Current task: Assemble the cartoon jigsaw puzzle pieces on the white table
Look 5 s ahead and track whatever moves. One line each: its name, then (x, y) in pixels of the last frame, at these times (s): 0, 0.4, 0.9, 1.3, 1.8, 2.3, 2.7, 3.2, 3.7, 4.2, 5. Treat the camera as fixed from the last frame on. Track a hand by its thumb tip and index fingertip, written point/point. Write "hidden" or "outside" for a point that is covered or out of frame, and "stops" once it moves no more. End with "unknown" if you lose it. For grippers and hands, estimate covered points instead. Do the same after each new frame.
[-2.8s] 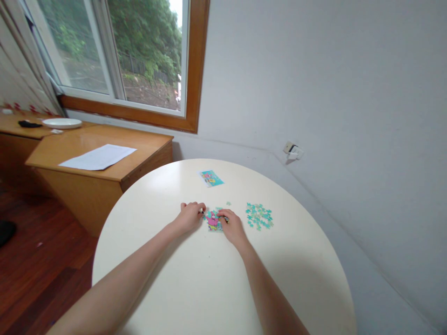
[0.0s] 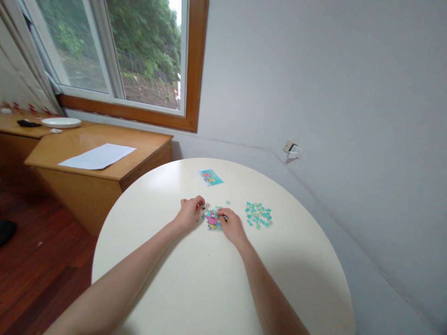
small cartoon jigsaw piece: (203, 205) (205, 204) (211, 208) (215, 213) (238, 218) (230, 220) stops
left hand: (198, 206)/(204, 207) (203, 207)/(206, 205) (210, 214)/(212, 215) (215, 215)/(215, 216) (216, 222)/(221, 212) (217, 225)/(221, 218) stops
right hand: (221, 217)/(215, 216) (221, 217)/(214, 216) (219, 213)/(214, 213) (217, 214)/(214, 217) (236, 216)/(236, 219) (229, 222)/(228, 222) (227, 222)/(225, 223) (226, 223)/(225, 224) stops

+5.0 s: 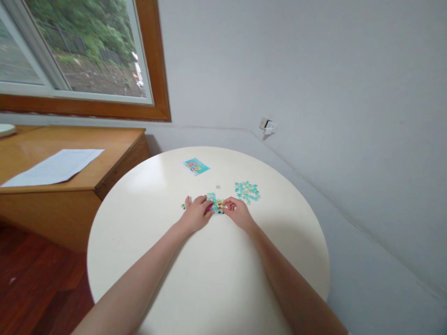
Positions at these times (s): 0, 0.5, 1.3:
left hand: (212, 211)/(214, 204) (197, 194)/(201, 192) (184, 212)/(188, 206)

